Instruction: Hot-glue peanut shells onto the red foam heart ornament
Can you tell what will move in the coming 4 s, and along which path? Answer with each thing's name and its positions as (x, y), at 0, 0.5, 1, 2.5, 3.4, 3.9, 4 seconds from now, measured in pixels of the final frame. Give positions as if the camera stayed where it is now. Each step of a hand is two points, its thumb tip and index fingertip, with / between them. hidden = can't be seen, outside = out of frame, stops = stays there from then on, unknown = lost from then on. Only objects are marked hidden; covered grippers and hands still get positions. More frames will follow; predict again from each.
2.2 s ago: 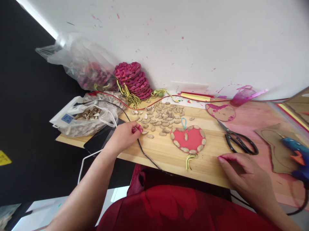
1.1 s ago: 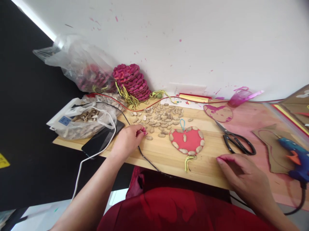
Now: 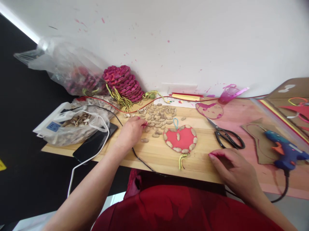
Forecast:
left hand: (143, 125)/(146, 126) (144, 127)/(145, 127) (143, 129)/(144, 130) (147, 123)/(149, 124) (135, 111)/(140, 111) (131, 113)/(134, 113) (132, 115)/(135, 114)

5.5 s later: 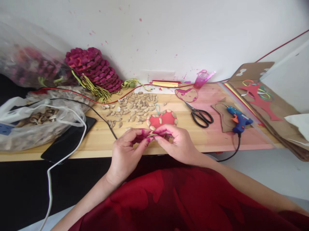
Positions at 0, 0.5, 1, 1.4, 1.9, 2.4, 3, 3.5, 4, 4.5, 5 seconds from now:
long tan peanut shell: (152, 135) (142, 135) (137, 131) stops
left hand: (149, 138)/(149, 132) (138, 138)/(144, 132) (130, 140)/(138, 134) (138, 139)/(141, 137) (137, 139)/(140, 137) (137, 136)/(139, 138) (135, 136)/(138, 134) (137, 132)/(141, 135) (102, 105)/(109, 104) (103, 106)/(108, 106) (104, 109)/(108, 103)
right hand: (155, 137)/(154, 134) (154, 141)/(152, 139) (150, 147)/(147, 144) (149, 145)/(145, 136) (148, 144)/(145, 137) (144, 134)/(144, 136) (148, 133)/(145, 134) (180, 140)/(177, 139) (182, 139)/(180, 137) stops

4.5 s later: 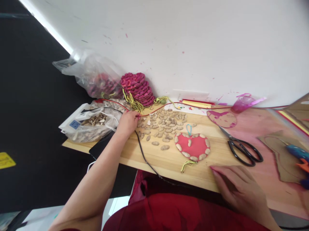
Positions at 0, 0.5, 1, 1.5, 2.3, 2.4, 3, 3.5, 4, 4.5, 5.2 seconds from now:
tan peanut shell: hidden hidden hidden (158, 152) (158, 152) (158, 152) (157, 145) stops
left hand: (137, 118)/(140, 118) (137, 120)/(141, 116) (138, 119)/(141, 117) (157, 149)/(162, 149) (152, 152)/(157, 150) (153, 151)/(157, 151) (146, 147)/(149, 147) (150, 146)/(153, 147) (154, 148)/(158, 147) (135, 122)/(136, 124) (136, 119)/(141, 117)

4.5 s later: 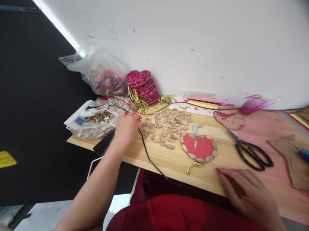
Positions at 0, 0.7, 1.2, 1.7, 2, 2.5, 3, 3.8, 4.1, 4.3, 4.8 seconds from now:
left hand: (140, 121)/(141, 122) (140, 117)/(145, 116) (140, 117)/(145, 118) (148, 117)/(151, 117) (146, 116)/(150, 117) (151, 121)/(155, 122) (154, 121)/(156, 121) (141, 126)/(145, 124) (142, 131)/(143, 128) (146, 134)/(146, 130) (148, 132)/(149, 130)
right hand: (222, 177)/(220, 171) (222, 176)/(219, 171) (222, 176)/(219, 171) (221, 175)/(219, 171) (222, 175)/(219, 171) (222, 175)/(220, 171) (222, 175)/(220, 171) (221, 175)/(220, 171) (222, 175)/(220, 171) (223, 175)/(220, 172) (172, 121)/(170, 120)

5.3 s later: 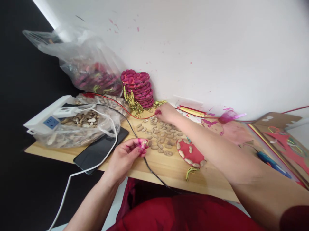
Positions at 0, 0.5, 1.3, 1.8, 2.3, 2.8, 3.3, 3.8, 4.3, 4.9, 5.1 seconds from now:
handful of peanut shell pieces: (144, 144) (145, 146) (145, 145) (145, 145) (142, 143) (141, 142) (139, 143) (140, 140) (142, 134) (134, 141) (134, 145)
left hand: (147, 145)/(146, 143) (148, 147)/(147, 145) (147, 147)/(147, 144) (147, 147)/(147, 144) (145, 144)/(144, 143) (146, 142)/(143, 140) (145, 142)/(143, 138) (143, 140)/(142, 135) (136, 130)/(140, 128) (129, 136)/(134, 132) (130, 139)/(135, 135)
right hand: (157, 115)/(155, 115) (152, 117)/(151, 117) (155, 118)/(153, 117) (152, 117)/(148, 117) (146, 124)/(143, 120) (145, 123)/(142, 119) (144, 124)/(142, 120) (144, 122)/(141, 121) (146, 119)/(140, 118) (147, 122)/(145, 121) (144, 120)/(143, 120)

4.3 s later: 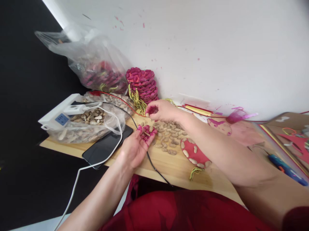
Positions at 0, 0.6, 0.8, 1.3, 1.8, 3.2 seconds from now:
handful of peanut shell pieces: (146, 133) (138, 139) (138, 143) (140, 144) (140, 145) (144, 142)
left hand: (141, 128)/(145, 126) (133, 134)/(138, 130) (134, 137)/(139, 133) (136, 139)/(140, 134) (134, 137)/(140, 134) (140, 133)/(145, 132)
right hand: (150, 118)/(145, 116) (151, 120)/(150, 119) (149, 118)/(147, 118) (147, 121)/(145, 121) (144, 131)/(141, 131) (151, 111)/(153, 111)

